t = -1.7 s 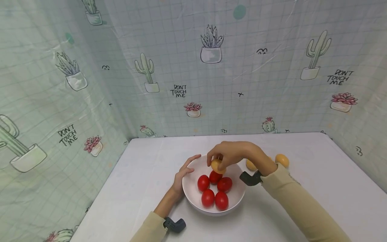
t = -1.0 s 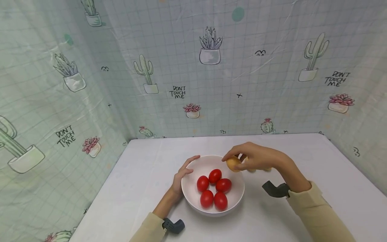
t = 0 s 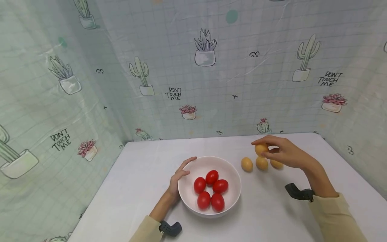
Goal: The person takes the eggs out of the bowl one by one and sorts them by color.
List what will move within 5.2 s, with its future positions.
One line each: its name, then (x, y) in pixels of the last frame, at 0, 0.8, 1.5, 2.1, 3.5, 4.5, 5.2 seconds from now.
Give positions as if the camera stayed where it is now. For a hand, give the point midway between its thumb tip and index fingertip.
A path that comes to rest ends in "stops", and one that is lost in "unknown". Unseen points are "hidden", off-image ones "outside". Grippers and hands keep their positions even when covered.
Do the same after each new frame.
yellow egg: (262, 149) (279, 144) (292, 148) (291, 156) (290, 159) stops
right hand: (256, 151) (273, 144) (288, 147) (288, 156) (288, 159) (276, 144) (254, 147)

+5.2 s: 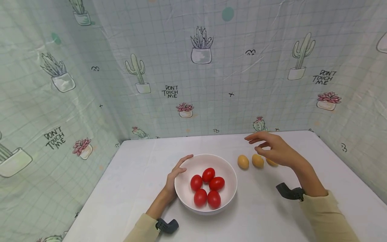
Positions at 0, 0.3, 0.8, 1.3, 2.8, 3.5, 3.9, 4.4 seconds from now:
red egg: (209, 174) (209, 174) (209, 174) (209, 174) (204, 178) (204, 177) (204, 172) (206, 164)
right hand: (251, 145) (243, 148) (227, 158) (206, 166) (198, 182) (197, 180) (197, 176) (198, 169)

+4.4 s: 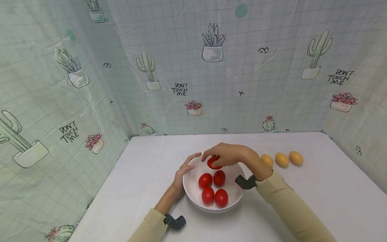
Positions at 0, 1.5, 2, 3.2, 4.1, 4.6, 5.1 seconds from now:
red egg: (215, 163) (255, 164) (261, 172) (258, 183) stops
right hand: (207, 167) (251, 167) (257, 175) (254, 185) (256, 186) stops

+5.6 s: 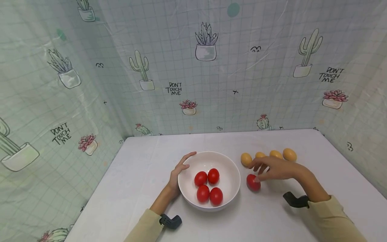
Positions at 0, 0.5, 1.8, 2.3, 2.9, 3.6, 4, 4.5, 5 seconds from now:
red egg: (201, 179) (201, 179) (201, 179) (201, 179) (199, 180) (199, 179) (200, 174) (208, 163) (222, 158)
right hand: (251, 176) (251, 170) (203, 166) (196, 175) (196, 183) (196, 182) (197, 177) (204, 165) (218, 163)

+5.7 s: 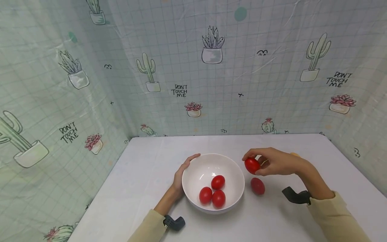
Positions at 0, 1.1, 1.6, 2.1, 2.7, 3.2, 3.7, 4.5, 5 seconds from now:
red egg: (252, 165) (276, 180) (277, 183) (276, 183) (276, 184) (277, 183) (280, 181) stops
right hand: (249, 169) (272, 180) (272, 183) (272, 184) (273, 184) (274, 182) (272, 174) (260, 167) (227, 164)

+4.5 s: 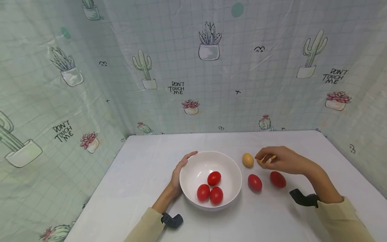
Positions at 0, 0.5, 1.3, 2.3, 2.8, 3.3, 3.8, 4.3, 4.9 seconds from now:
red egg: (214, 178) (214, 178) (214, 178) (212, 179) (211, 174) (214, 167) (231, 162) (252, 161) (272, 164)
right hand: (258, 164) (225, 161) (208, 176) (207, 182) (206, 178) (208, 170) (226, 166) (248, 165) (266, 166)

